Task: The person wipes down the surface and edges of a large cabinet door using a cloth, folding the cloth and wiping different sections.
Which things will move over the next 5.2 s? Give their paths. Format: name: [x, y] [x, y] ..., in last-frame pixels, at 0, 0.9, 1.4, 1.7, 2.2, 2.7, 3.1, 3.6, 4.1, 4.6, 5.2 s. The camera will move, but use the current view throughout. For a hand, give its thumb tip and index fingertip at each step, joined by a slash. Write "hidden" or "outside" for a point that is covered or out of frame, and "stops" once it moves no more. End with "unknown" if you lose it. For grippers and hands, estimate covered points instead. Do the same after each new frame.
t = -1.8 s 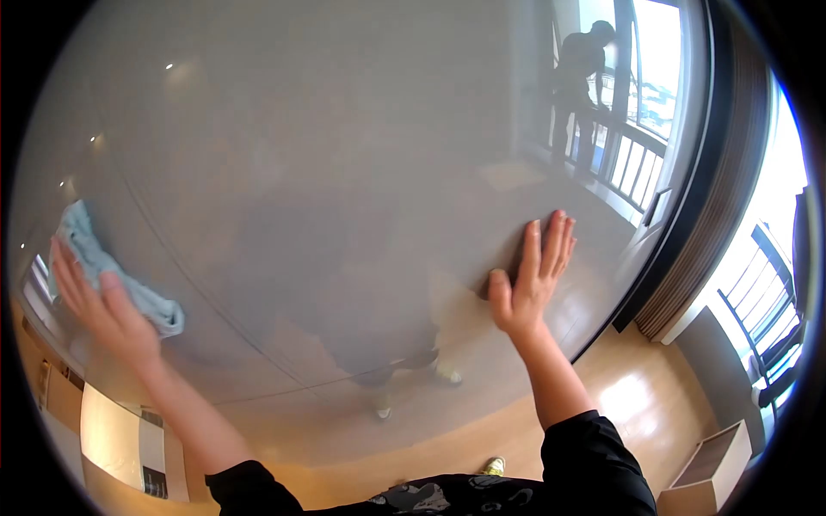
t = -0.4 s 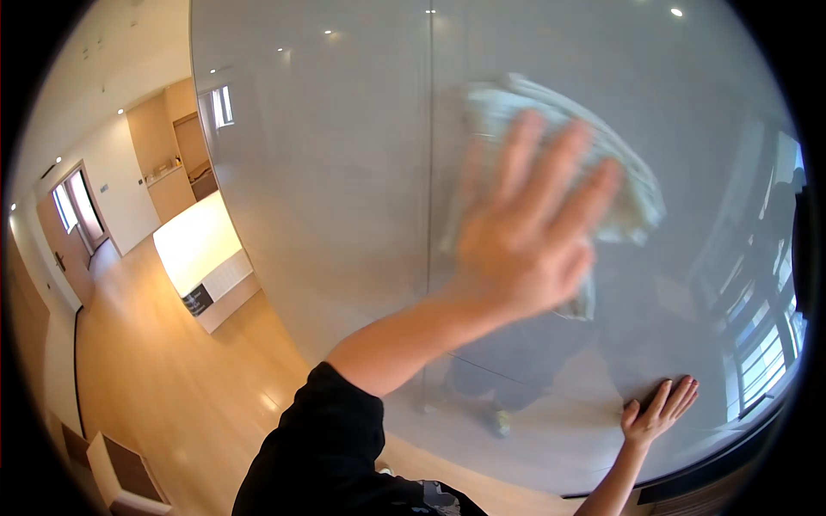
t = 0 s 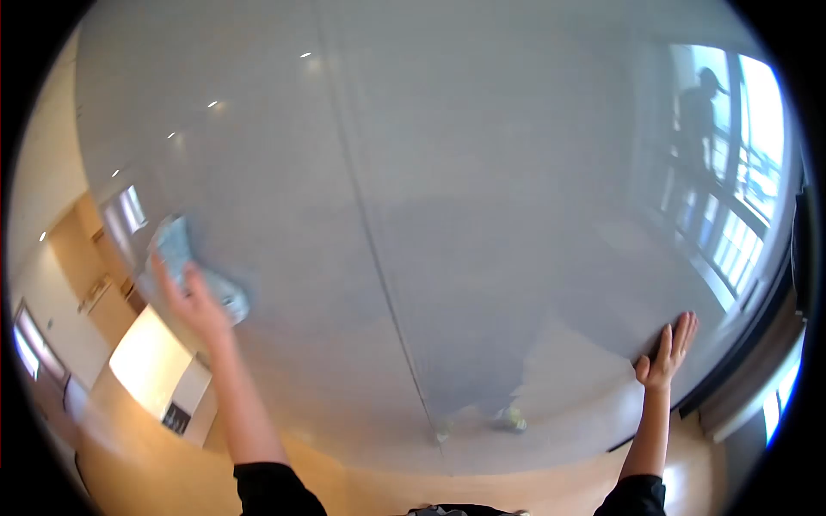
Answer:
light blue cleaning cloth: [196, 271] [182, 160] outside [734, 83] [654, 136] [137, 182] [106, 220] [216, 7] [703, 5] [764, 101] [781, 162]
left hand: [184, 265]/[160, 252] [160, 133]/[142, 120] unknown
right hand: [646, 354]/[668, 321] [645, 356]/[660, 330] [649, 357]/[659, 330] [648, 356]/[660, 327] [650, 353]/[667, 323] [656, 349]/[680, 321] [653, 348]/[679, 321] [650, 354]/[672, 328] [646, 355]/[660, 329] [650, 370]/[660, 344] [680, 402]/[685, 398]

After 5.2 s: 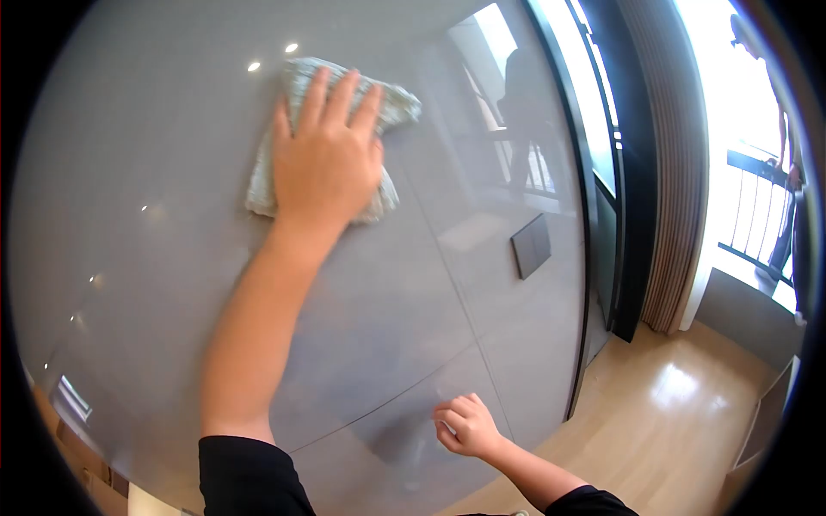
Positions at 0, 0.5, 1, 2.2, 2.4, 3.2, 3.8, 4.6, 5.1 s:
light blue cleaning cloth: [329, 139] [425, 51] [451, 182] [280, 423] [198, 439] [322, 354] [508, 322] [557, 295] [445, 373]
left hand: [368, 131]/[376, 87] [459, 45]/[463, 18] [486, 189]/[495, 158] [290, 432]/[290, 421] [211, 445]/[191, 433] [344, 358]/[314, 342] [528, 327]/[523, 314] [572, 301]/[576, 283] [472, 374]/[460, 362]
right hand: [444, 422]/[439, 420] [457, 475]/[455, 472] [420, 508]/[418, 504] outside outside [483, 446]/[481, 443] [583, 199]/[594, 173] [581, 203]/[595, 178] [584, 195]/[595, 175]

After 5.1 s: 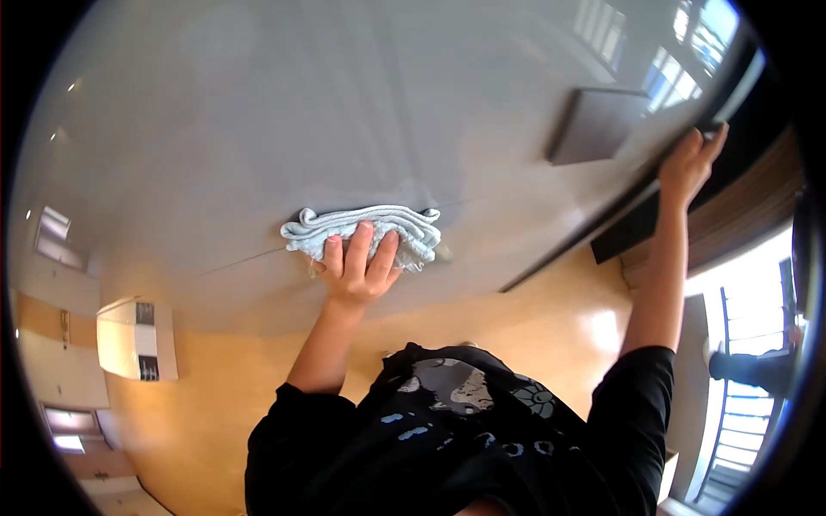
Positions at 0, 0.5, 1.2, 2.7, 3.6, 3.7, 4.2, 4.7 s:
light blue cleaning cloth: [363, 235] [221, 253] [197, 292] [186, 319] [215, 345] [217, 352] [245, 365] [225, 347]
left hand: [401, 249]/[388, 229] [264, 261]/[205, 246] [205, 291]/[177, 284] [180, 323]/[175, 317] [203, 342]/[203, 332] [208, 351]/[208, 340] [239, 369]/[233, 360] [204, 358]/[190, 345]
right hand: [693, 127]/[719, 124] [688, 193]/[707, 196] [554, 209]/[575, 192] [498, 227]/[521, 218] [300, 348]/[290, 342] [275, 350]/[261, 340] [253, 369]/[238, 347] [248, 333]/[250, 331]

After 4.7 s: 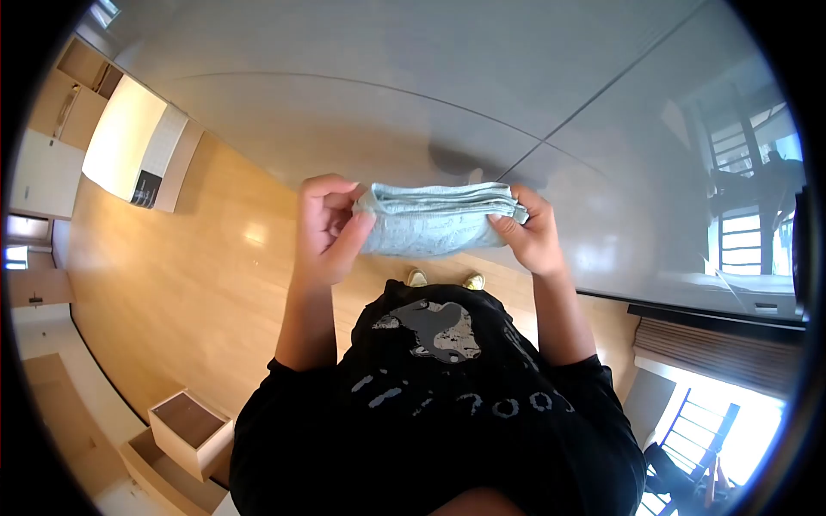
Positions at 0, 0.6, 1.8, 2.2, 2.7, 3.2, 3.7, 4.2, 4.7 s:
light blue cleaning cloth: [436, 217] [398, 137] [311, 92] [201, 88] [269, 141] [340, 179] [371, 233] [361, 267] [423, 374]
left hand: [368, 214]/[353, 177] [338, 106]/[312, 110] [317, 98]/[252, 80] [166, 73]/[160, 63] [237, 110]/[253, 94] [336, 160]/[285, 141] [378, 220]/[328, 211] [373, 249]/[306, 240] [451, 357]/[383, 374]
right hand: [487, 215]/[492, 214] [471, 184]/[475, 166] [682, 244]/[717, 249] [682, 244]/[717, 247] [681, 248]/[712, 248] [633, 251]/[669, 245] [503, 270]/[531, 257] [702, 343]/[720, 359] [699, 324]/[713, 329]

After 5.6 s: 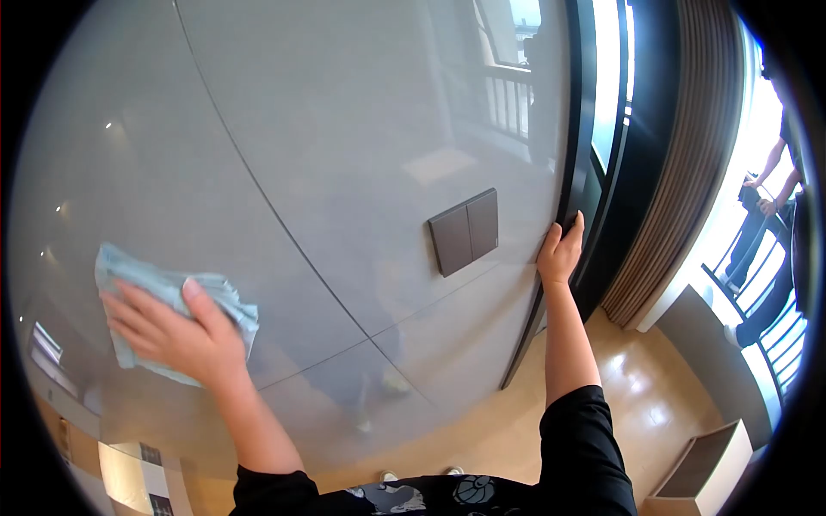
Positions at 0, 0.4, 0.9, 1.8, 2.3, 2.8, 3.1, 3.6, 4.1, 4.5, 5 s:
light blue cleaning cloth: [174, 316] [265, 158] [293, 159] [483, 58] [528, 48] outside [512, 74] outside [441, 9] [137, 133] hidden
left hand: [185, 284]/[118, 277] [356, 113]/[296, 46] [338, 192]/[300, 110] [530, 89]/[538, 27] [561, 64]/[569, 21] outside [542, 93]/[553, 54] outside [480, 50]/outside [164, 149]/[135, 86] unknown
right hand: [556, 225]/[577, 211] [557, 221]/[577, 207] [557, 217]/[577, 204] [559, 216]/[579, 201] [560, 215]/[580, 202] [561, 214]/[580, 201] [561, 213]/[581, 200] [560, 214]/[580, 199] [567, 214]/[585, 204] [576, 202]/[593, 194] unknown

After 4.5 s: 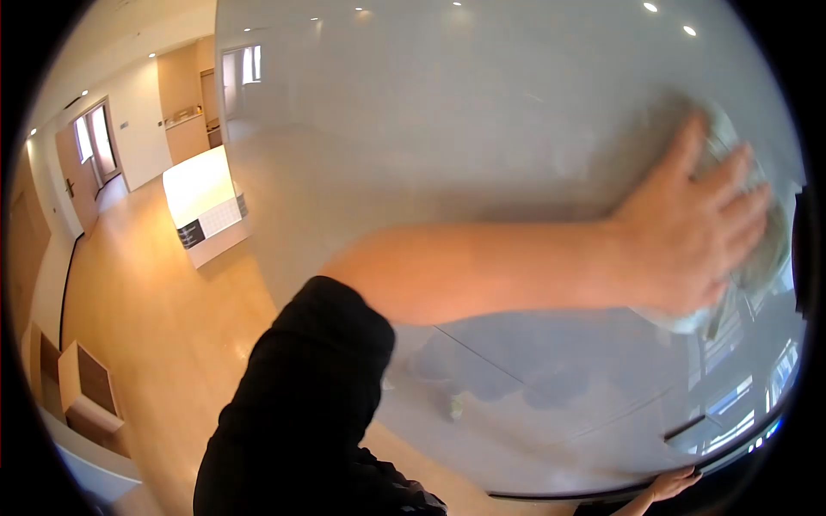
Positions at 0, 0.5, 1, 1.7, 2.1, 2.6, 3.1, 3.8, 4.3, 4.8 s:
light blue cleaning cloth: [716, 219] hidden hidden [213, 88] [229, 85] [265, 79] [355, 76] [451, 114] [414, 118] [417, 102]

